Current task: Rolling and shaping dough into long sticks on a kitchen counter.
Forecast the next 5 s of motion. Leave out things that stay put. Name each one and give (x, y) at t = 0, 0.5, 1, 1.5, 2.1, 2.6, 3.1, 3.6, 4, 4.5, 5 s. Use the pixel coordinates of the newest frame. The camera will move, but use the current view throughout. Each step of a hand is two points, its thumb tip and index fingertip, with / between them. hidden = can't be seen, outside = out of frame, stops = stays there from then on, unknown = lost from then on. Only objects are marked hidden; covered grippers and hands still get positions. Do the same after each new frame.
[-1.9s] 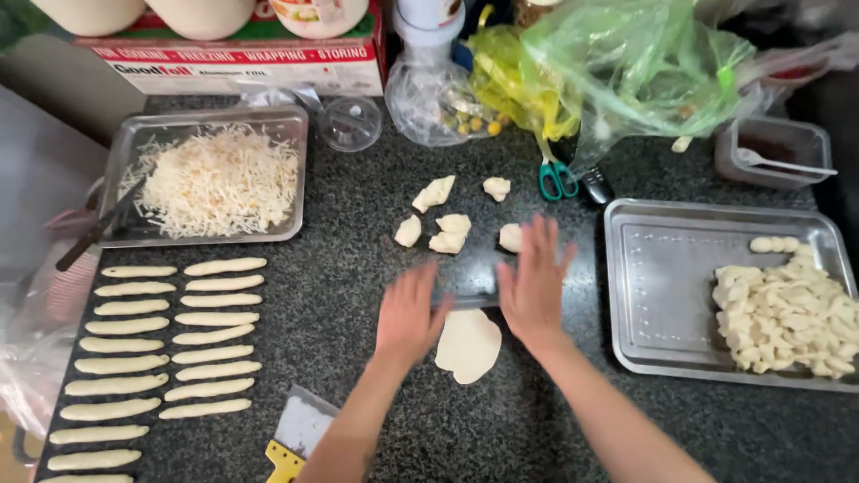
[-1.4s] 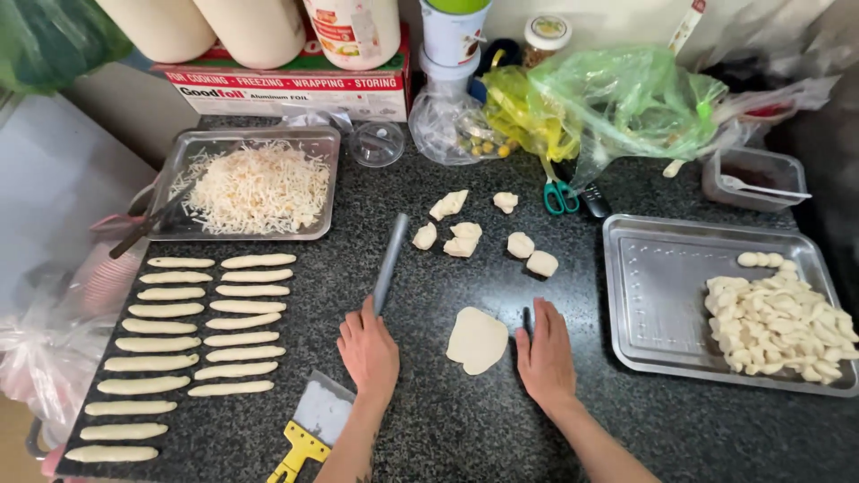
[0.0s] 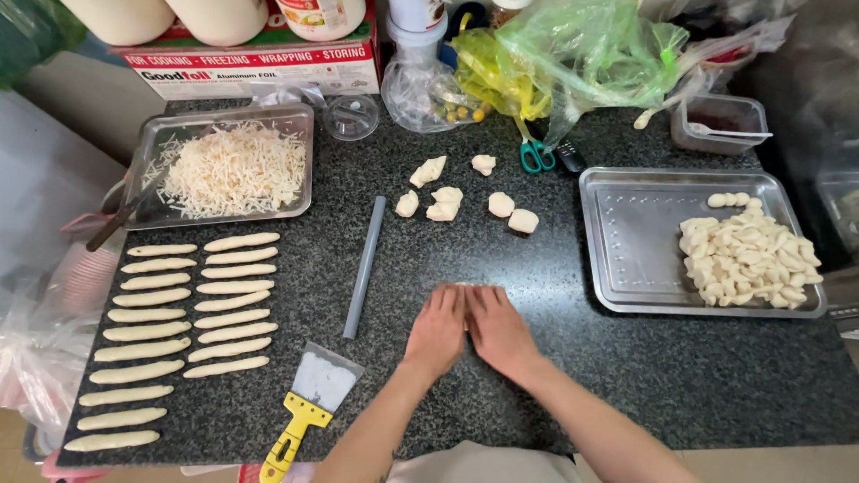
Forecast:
piece of dough: (464, 287) (469, 298) (467, 314) (464, 309) (464, 311) (465, 310) (464, 317) (465, 324) (466, 329) (457, 321) (463, 354)
left hand: (458, 320)/(461, 288) (464, 326)/(462, 293) (460, 328)/(462, 298) (458, 339)/(460, 318) (461, 345)/(460, 316) (463, 349)/(463, 315) (461, 357)/(462, 324) (463, 360)/(465, 327) (454, 347)/(453, 327) (458, 328)/(450, 292) (485, 410)/(461, 359)
right hand: (467, 318)/(465, 292) (473, 321)/(468, 294) (476, 330)/(470, 303) (471, 347)/(465, 319) (472, 350)/(465, 320) (473, 352)/(467, 321) (472, 359)/(464, 328) (475, 360)/(469, 332) (476, 348)/(477, 334) (473, 323)/(471, 298) (467, 395)/(462, 354)

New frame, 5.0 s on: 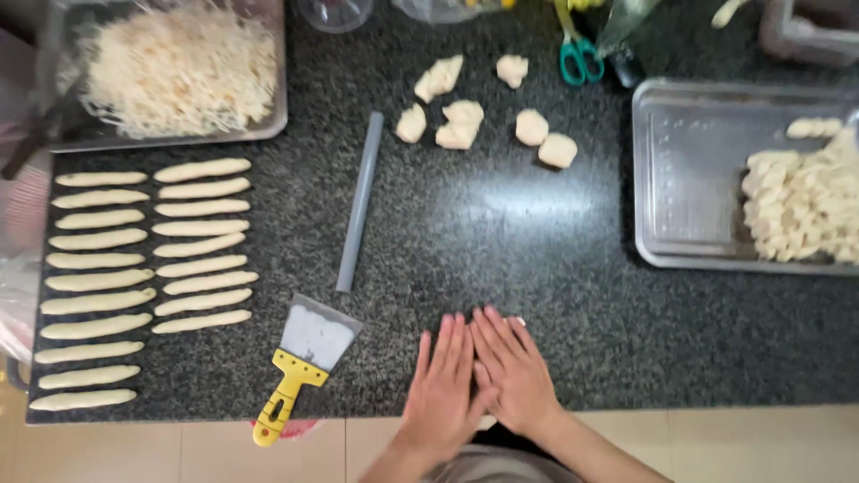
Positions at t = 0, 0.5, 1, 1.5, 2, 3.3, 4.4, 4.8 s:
piece of dough: (472, 326) (472, 322) (471, 318) (470, 314) (454, 248) (459, 268) (478, 310) (472, 318)
left hand: (496, 388)/(470, 330) (462, 200)/(445, 161) (461, 280)/(443, 244) (487, 347)/(465, 290) (467, 197)/(456, 160) (461, 230)/(449, 191) (482, 342)/(467, 291) (448, 332)/(450, 310)
right hand: (475, 370)/(471, 324) (444, 195)/(455, 156) (456, 277)/(471, 237) (476, 343)/(474, 299) (452, 200)/(465, 163) (457, 231)/(467, 191) (476, 344)/(485, 281) (495, 328)/(491, 308)

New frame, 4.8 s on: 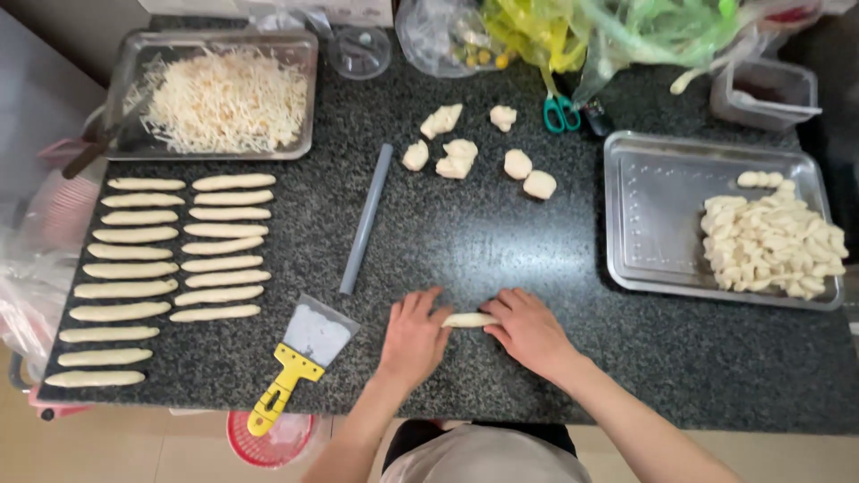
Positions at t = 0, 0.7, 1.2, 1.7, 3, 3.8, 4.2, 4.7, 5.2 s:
piece of dough: (468, 319) (400, 166) (372, 86) stops
piece of dough: (415, 156) (415, 156) (415, 156) (415, 156) (431, 187) (441, 201) (445, 208) (493, 153) (456, 255)
left hand: (446, 330)/(449, 310) (367, 175)/(378, 160) (344, 93)/(350, 83) (327, 156)/(325, 130) (403, 167)/(418, 203) (426, 181)/(467, 206) (426, 184)/(459, 208) (477, 171)/(496, 151) (449, 282)/(456, 252)
right hand: (489, 329)/(486, 311) (422, 172)/(425, 153) (398, 91)/(398, 78) (398, 134)/(423, 140) (422, 212)/(426, 204) (447, 176)/(452, 212) (449, 182)/(449, 218) (564, 172)/(528, 180) (470, 280)/(466, 262)

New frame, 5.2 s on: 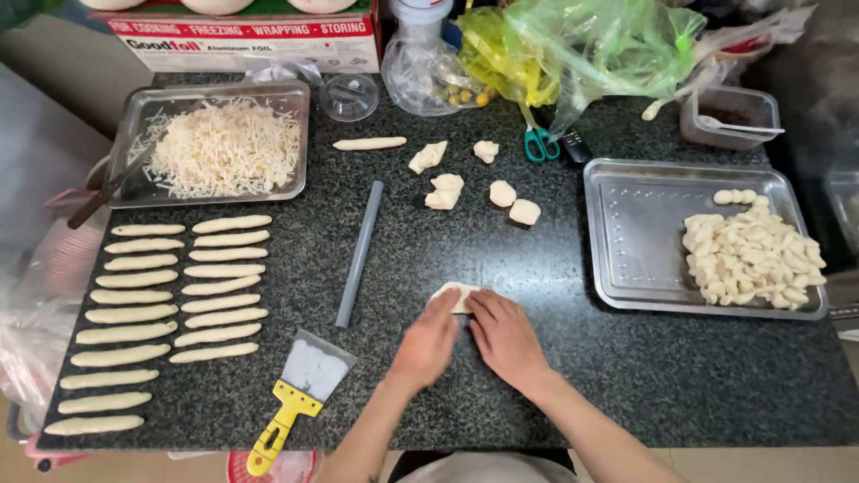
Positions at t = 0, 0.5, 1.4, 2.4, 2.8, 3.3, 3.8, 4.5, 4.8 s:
gray rolling pin: (360, 254) (451, 258) (462, 290) (457, 293) (457, 256) (394, 238) (384, 256) stops
left hand: (450, 325)/(456, 294) (401, 293)/(427, 270) (444, 257)/(432, 227) (442, 288)/(428, 252) (438, 219)/(421, 183) (379, 290)/(374, 264) (444, 285)/(448, 254) (458, 321)/(459, 286) (456, 318)/(457, 291)
right hand: (471, 321)/(467, 303) (493, 279)/(491, 239) (476, 253)/(484, 227) (479, 278)/(494, 244) (468, 209)/(482, 170) (504, 285)/(513, 258) (463, 287)/(456, 262) (466, 319)/(460, 292) (472, 315)/(465, 292)

